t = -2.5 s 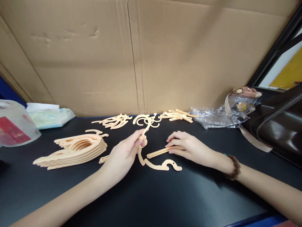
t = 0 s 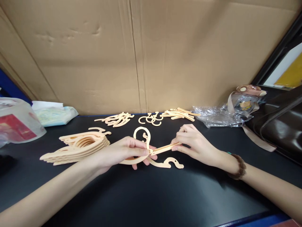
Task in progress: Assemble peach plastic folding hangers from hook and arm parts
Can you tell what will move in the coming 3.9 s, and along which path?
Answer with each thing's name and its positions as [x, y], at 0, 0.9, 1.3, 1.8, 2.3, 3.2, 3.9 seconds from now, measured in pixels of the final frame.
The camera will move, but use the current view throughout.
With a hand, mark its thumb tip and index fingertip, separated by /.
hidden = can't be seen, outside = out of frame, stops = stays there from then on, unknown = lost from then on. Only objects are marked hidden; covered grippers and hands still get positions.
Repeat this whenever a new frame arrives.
peach hanger hook with attached arm: [145, 151] [147, 144] [144, 142] [151, 150] [154, 148] [156, 152] [157, 158]
peach slotted hanger arm: [168, 148] [172, 145] [170, 145] [178, 140] [176, 149] [177, 155] [177, 160]
left hand: [153, 151]/[160, 154] [154, 140]/[158, 140] [154, 140]/[156, 142] [162, 148]/[163, 156] [157, 145]/[167, 141] [162, 154]/[168, 157] [161, 160]/[168, 165]
right hand: [172, 149]/[171, 148] [176, 145]/[177, 146] [176, 147]/[174, 141] [183, 132]/[177, 131] [172, 153]/[168, 148] [174, 160]/[177, 159] [175, 160]/[178, 164]

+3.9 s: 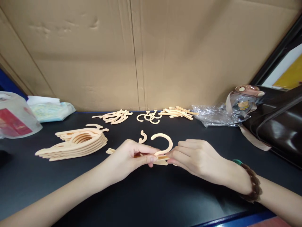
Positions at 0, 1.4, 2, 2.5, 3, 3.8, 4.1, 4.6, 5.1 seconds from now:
peach hanger hook with attached arm: [153, 155] [151, 129] [144, 127] [153, 131] [170, 139] [171, 134] [175, 134] [178, 131] [179, 129]
peach slotted hanger arm: [173, 158] [172, 133] [165, 126] [176, 137] [183, 135] [192, 131] [198, 135] [200, 137] [196, 133]
peach notched hanger end piece: [142, 141] [142, 141] [142, 141] [142, 141] [142, 141] [142, 141] [138, 139] [134, 136] [137, 133]
left hand: [158, 158]/[165, 162] [149, 139]/[153, 128] [145, 135]/[145, 123] [148, 140]/[146, 133] [151, 142]/[149, 142] [144, 137]/[144, 135] [142, 141]/[141, 143] [143, 130]/[141, 139] [146, 133]/[145, 141]
right hand: [172, 158]/[175, 161] outside unknown

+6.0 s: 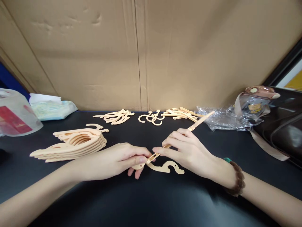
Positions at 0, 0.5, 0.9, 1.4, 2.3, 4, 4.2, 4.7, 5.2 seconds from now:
peach hanger hook with attached arm: [177, 139] [198, 130] [190, 130] [184, 137] [187, 139] [184, 137] [185, 137] [184, 138] [183, 139]
peach slotted hanger arm: [200, 121] [225, 126] [213, 135] [201, 128] [201, 124] [203, 139] [203, 138] [205, 140] [204, 148]
peach notched hanger end piece: [138, 166] [140, 151] [141, 144] [140, 169] [140, 173] hidden [135, 171] [138, 167] [140, 157]
left hand: [150, 158]/[147, 173] [144, 150]/[144, 160] [147, 145]/[144, 155] [152, 160]/[136, 185] [153, 166]/[155, 181] unknown
right hand: [166, 149]/[156, 149] [172, 143]/[158, 141] [169, 143]/[159, 140] [164, 156]/[155, 153] [166, 155]/[158, 157] [164, 156]/[152, 155] [163, 158]/[151, 156] [163, 157]/[154, 156] [160, 155]/[155, 150]

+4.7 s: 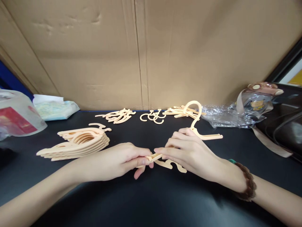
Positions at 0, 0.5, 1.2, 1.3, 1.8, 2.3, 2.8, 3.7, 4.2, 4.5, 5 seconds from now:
peach hanger hook with attached arm: [186, 135] [185, 137] [184, 142] [183, 141] [175, 142] [174, 142] [172, 144] [153, 155] [151, 160] [151, 161] [132, 181]
peach slotted hanger arm: [208, 137] [207, 145] [212, 154] [211, 152] [203, 143] [200, 142] [195, 141] [170, 148] [159, 146] [159, 147] [153, 161]
peach notched hanger end piece: [141, 165] [142, 155] [142, 154] [142, 153] [141, 150] [145, 131] [151, 145] [140, 137] [142, 138] [144, 139] [126, 151]
peach notched hanger end piece: [168, 164] [168, 164] [168, 164] [168, 164] [168, 164] [168, 164] [168, 164] [168, 164] [166, 172] [175, 160] [175, 155]
left hand: [152, 159]/[144, 177] [155, 158]/[145, 162] [153, 155]/[146, 156] [150, 154]/[150, 151] [139, 153]/[145, 156] [136, 135]/[142, 129] [154, 155]/[151, 147] [133, 143]/[143, 147] [146, 149]/[156, 146] [149, 151]/[153, 152] [155, 158]/[150, 143]
right hand: [166, 154]/[156, 153] [162, 152]/[158, 148] [162, 154]/[156, 149] [162, 153]/[156, 148] [163, 148]/[161, 148] [164, 148]/[156, 146] [161, 153]/[158, 153] [167, 142]/[165, 144] [158, 183]/[162, 169] [171, 149]/[170, 156] [166, 149]/[168, 145]

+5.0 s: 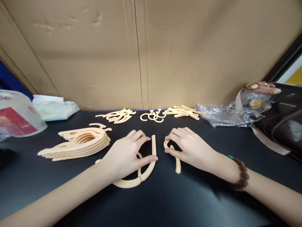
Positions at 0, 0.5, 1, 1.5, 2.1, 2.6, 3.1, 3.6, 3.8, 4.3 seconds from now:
peach hanger hook with attached arm: [133, 180] [123, 188] [113, 184] [110, 184] [110, 185] [109, 184] [111, 185] [111, 184] stops
peach slotted hanger arm: [154, 160] [155, 166] [151, 167] [148, 170] [148, 174] stops
peach notched hanger end piece: [127, 151] [104, 166] [97, 166] [96, 164] [98, 163] [96, 162] [97, 162] [97, 162] [96, 162] [91, 164]
peach notched hanger end piece: [175, 154] [174, 138] [177, 134] [178, 139] [179, 144] [180, 144] [182, 141] [183, 143] [184, 144] [185, 146]
left hand: [156, 157]/[150, 142] [160, 168]/[153, 161] [158, 168]/[157, 164] [160, 171]/[161, 160] [167, 169]/[159, 165] [166, 169]/[161, 163] [169, 165]/[162, 163] [169, 163]/[161, 163] stops
right hand: [167, 148]/[169, 144] [167, 144]/[164, 139] [178, 131]/[167, 132] [170, 138]/[168, 140] [168, 144]/[168, 143] [167, 149]/[170, 148] [169, 151]/[169, 153] [168, 154]/[173, 158] [168, 154]/[173, 158] [168, 155]/[174, 161]

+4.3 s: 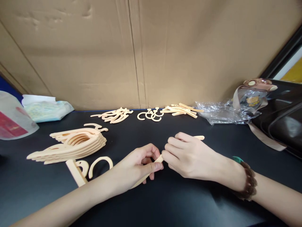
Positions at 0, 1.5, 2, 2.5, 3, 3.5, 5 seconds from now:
peach hanger hook with attached arm: [103, 188] [99, 186] [100, 174] [104, 173] [105, 172] [106, 172] [106, 168]
peach slotted hanger arm: [144, 176] [143, 175] [139, 162] [140, 165] [141, 164] [142, 165] [144, 164]
peach notched hanger end piece: [84, 168] [70, 180] [80, 163] stops
peach notched hanger end piece: [183, 145] [182, 148] [180, 138] [177, 147] [177, 148] [178, 149] [177, 151]
left hand: [168, 163]/[160, 162] [163, 159]/[157, 162] [160, 153]/[156, 154] [161, 154]/[157, 158] [160, 155]/[157, 158] [162, 155]/[158, 159] [165, 160]/[159, 162]
right hand: [166, 155]/[172, 160] [168, 164]/[167, 167] [171, 140]/[170, 141] [168, 147]/[170, 152] [169, 150]/[170, 152] [173, 150]/[172, 156] [171, 155]/[174, 158]

